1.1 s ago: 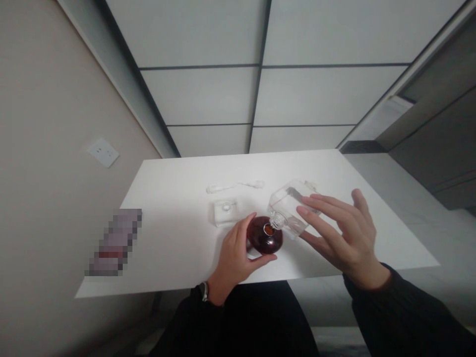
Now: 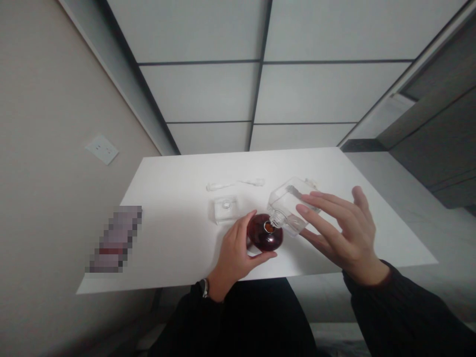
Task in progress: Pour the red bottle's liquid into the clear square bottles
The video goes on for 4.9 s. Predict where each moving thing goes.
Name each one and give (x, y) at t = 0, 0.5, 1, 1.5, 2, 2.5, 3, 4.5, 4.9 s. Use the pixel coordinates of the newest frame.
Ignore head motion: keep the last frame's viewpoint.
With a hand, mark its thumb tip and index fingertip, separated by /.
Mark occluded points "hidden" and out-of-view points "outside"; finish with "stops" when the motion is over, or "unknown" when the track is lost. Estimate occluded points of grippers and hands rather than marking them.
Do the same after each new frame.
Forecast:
right hand: (296, 218)/(295, 210) (298, 218)/(294, 211) (302, 214)/(294, 210) (307, 213)/(293, 209) (305, 214)/(295, 209) (303, 214)/(294, 208) (303, 213)/(291, 209) (300, 215)/(289, 212) (299, 216)/(288, 213)

